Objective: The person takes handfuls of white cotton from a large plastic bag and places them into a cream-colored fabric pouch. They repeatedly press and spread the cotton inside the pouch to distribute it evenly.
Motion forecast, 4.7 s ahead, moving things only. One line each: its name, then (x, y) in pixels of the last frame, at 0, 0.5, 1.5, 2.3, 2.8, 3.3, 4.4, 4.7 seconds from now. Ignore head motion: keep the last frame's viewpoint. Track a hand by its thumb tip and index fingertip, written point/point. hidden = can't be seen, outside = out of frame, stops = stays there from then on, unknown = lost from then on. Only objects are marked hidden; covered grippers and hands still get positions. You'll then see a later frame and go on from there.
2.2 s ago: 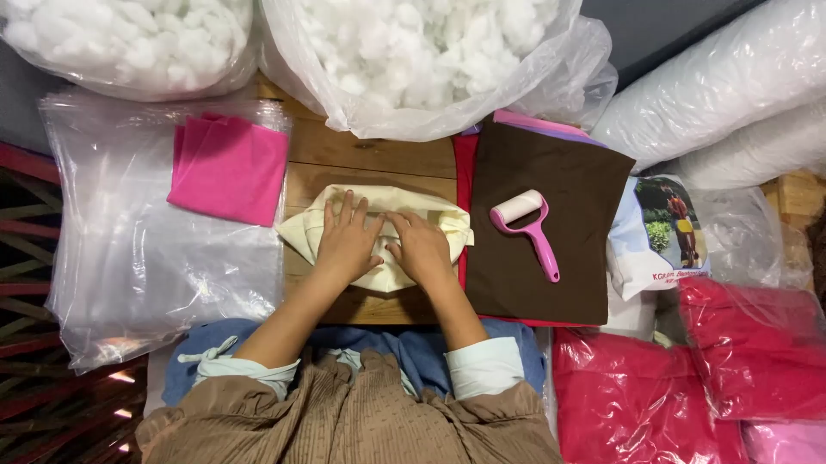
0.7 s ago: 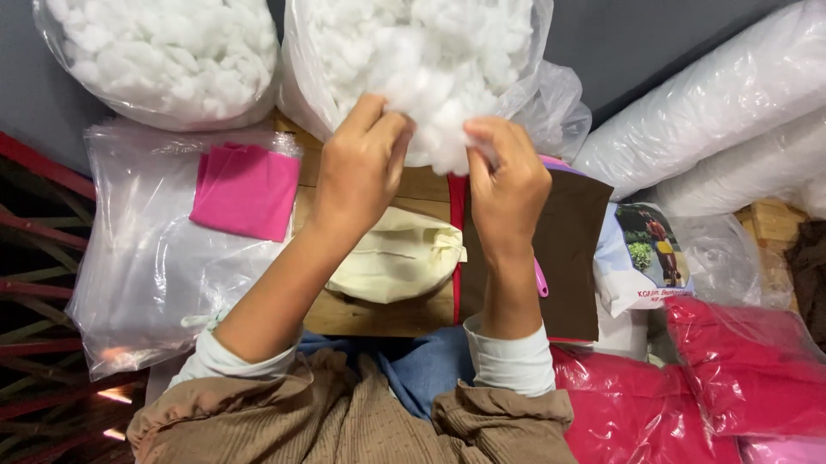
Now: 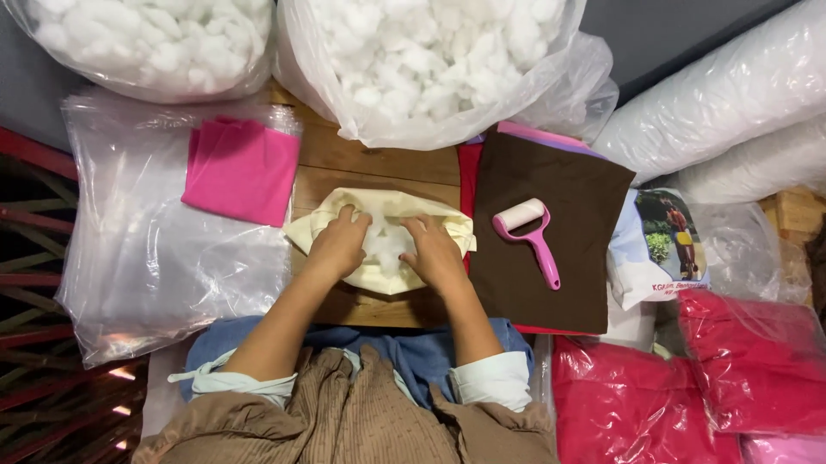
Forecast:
handful of white cotton: (385, 240) (398, 241) (387, 247) (398, 245) (404, 238) (417, 232) (395, 246) (378, 244)
left hand: (358, 254)/(366, 225) (374, 240)/(371, 238) (365, 234)/(361, 228) (362, 245)/(358, 226) (388, 261)/(388, 239) (405, 245)/(409, 229) (363, 255)/(371, 242) (355, 249)/(361, 241)
right hand: (405, 260)/(400, 224) (424, 241)/(415, 223) (418, 244)/(413, 221) (430, 240)/(434, 208) (419, 252)/(419, 241) (415, 229)/(415, 214) (416, 250)/(417, 238) (388, 249)/(383, 240)

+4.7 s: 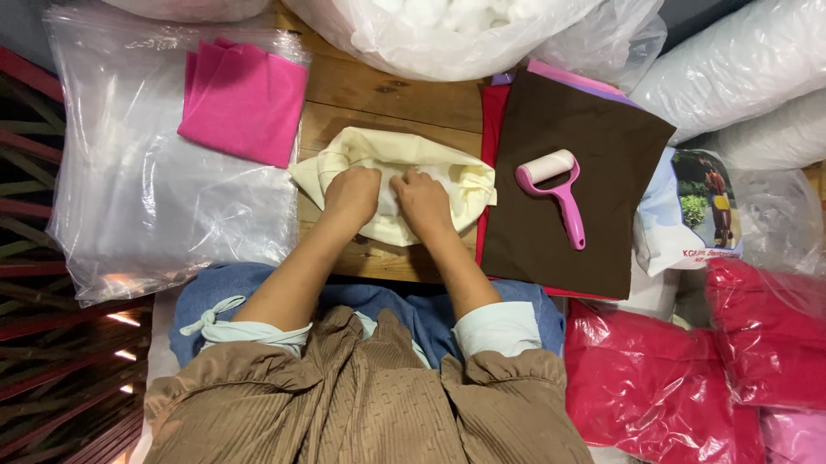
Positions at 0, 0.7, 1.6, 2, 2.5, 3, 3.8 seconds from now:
handful of white cotton: (391, 191) (402, 184) (409, 182) (420, 185) hidden hidden hidden
left hand: (366, 195)/(373, 187) (385, 222)/(388, 212) (419, 223)/(414, 207) (413, 200)/(403, 158) (427, 168)/(428, 149) outside (398, 157)/(404, 157)
right hand: (401, 197)/(396, 187) (420, 214)/(412, 197) (437, 196)/(439, 191) (431, 202)/(432, 166) (451, 167)/(452, 147) outside (445, 177)/(444, 165)

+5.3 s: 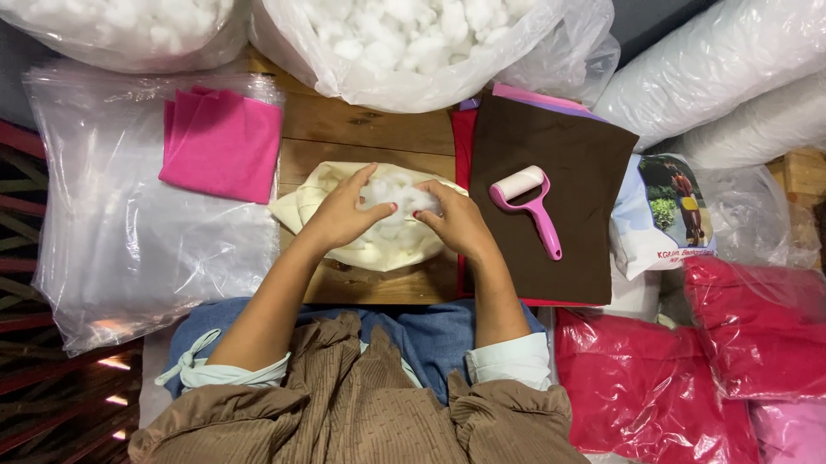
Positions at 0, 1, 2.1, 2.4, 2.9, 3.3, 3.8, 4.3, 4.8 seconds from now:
cream fabric pouch: (372, 215) (373, 214) (367, 214) (367, 214) (371, 210) (370, 215) (375, 213) (389, 230) (395, 219)
handful of white cotton: (396, 201) (388, 218) (406, 188) (398, 209) (377, 212) (373, 213) (397, 214) hidden hidden
left hand: (393, 209)/(375, 167) (362, 227)/(354, 213) (396, 204)/(391, 203) (374, 202)/(374, 196) (352, 225)/(353, 218) (369, 238)/(362, 200) (394, 220)/(382, 198) (428, 168)/(428, 152) (417, 59)/(428, 59)
right hand: (418, 216)/(414, 187) (419, 223)/(417, 214) (407, 203)/(416, 174) (432, 210)/(434, 192) (405, 233)/(401, 216) (391, 228)/(379, 201) (411, 238)/(406, 215) (457, 223)/(453, 198) (472, 40)/(460, 40)

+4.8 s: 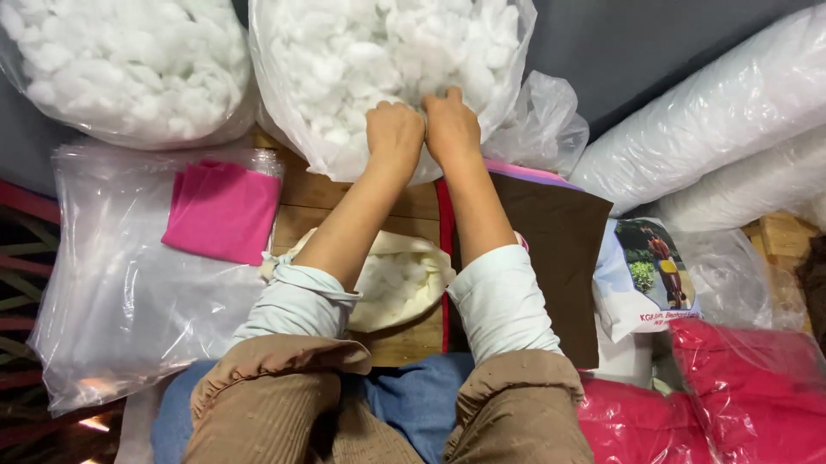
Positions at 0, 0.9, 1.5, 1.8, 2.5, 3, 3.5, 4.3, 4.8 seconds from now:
cream fabric pouch: (377, 278) (354, 270) (356, 280) stops
handful of white cotton: (421, 101) (366, 275) (371, 278) (375, 276) (363, 281) hidden hidden hidden hidden
left hand: (399, 137)/(409, 137) (333, 278)/(344, 266) (353, 288)/(344, 270) (363, 288)/(366, 264) (326, 267)/(326, 255) (358, 286)/(355, 271) (356, 300)/(356, 267) (386, 25)/outside (414, 61)/(411, 77)
right hand: (444, 124)/(433, 124) (387, 280)/(383, 262) (388, 283)/(383, 265) (388, 276)/(387, 270) (384, 309)/(381, 300) (410, 257)/(414, 250) (388, 285)/(386, 267) (427, 50)/outside (460, 77)/(447, 46)

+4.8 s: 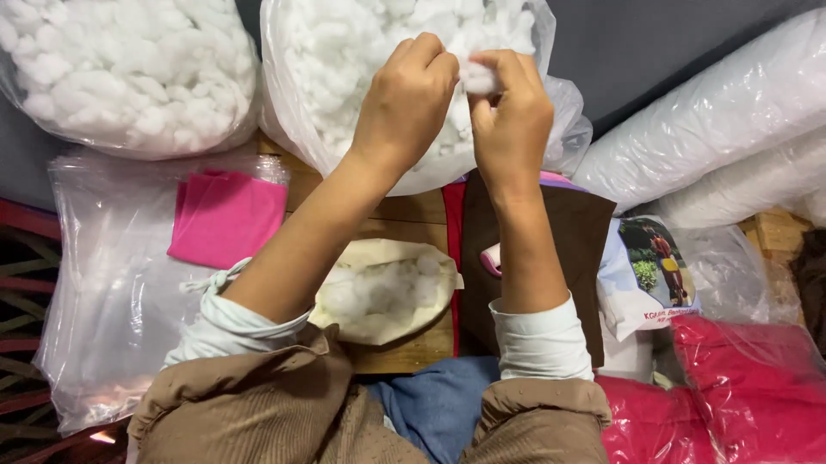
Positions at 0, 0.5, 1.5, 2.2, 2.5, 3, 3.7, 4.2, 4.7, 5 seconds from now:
cream fabric pouch: (377, 290) (377, 290) (357, 284) stops
handful of white cotton: (474, 77) (388, 278) (380, 275) (387, 268) (379, 290) (377, 288) (385, 287) (375, 286) (368, 282) (377, 284)
left hand: (433, 74)/(431, 91) (376, 289)/(374, 291) (343, 290)/(354, 268) (341, 277)/(340, 256) (363, 319)/(370, 270) (362, 299)/(366, 277) (368, 293)/(374, 266) (340, 287)/(338, 274) (356, 318)/(353, 279) (377, 271)/(360, 268)
right hand: (482, 91)/(472, 62) (395, 297)/(387, 278) (380, 300)/(379, 300) (421, 271)/(420, 259) (387, 281)/(382, 259) (385, 288)/(384, 255) (400, 285)/(398, 252) (401, 268)/(403, 261) (383, 312)/(375, 270) (389, 301)/(380, 270)

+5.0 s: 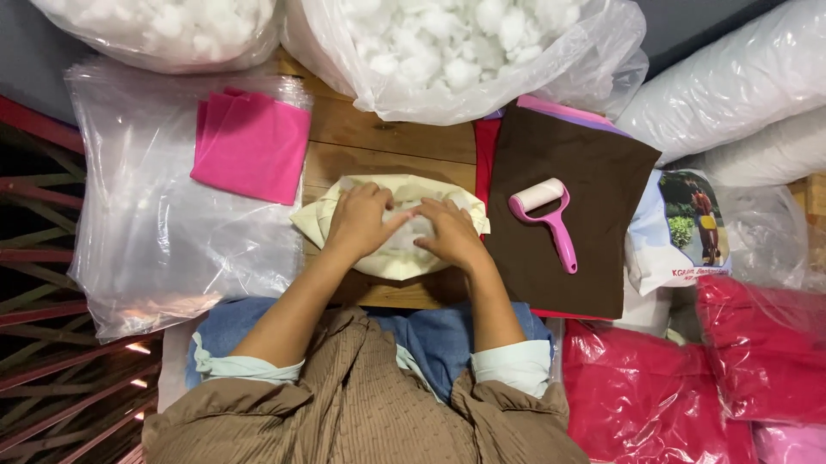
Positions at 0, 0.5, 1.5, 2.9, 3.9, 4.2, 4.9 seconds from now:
left hand: (408, 213)/(390, 208) (401, 224)/(392, 203) (391, 230)/(388, 203) (388, 248)/(385, 211) (388, 250)/(397, 187) (366, 232)/(385, 193) (433, 192)/(440, 153)
right hand: (417, 244)/(410, 213) (402, 226)/(404, 177) (414, 210)/(413, 201) (431, 249)/(425, 213) (424, 250)/(423, 197) (409, 250)/(406, 203) (449, 193)/(453, 156)

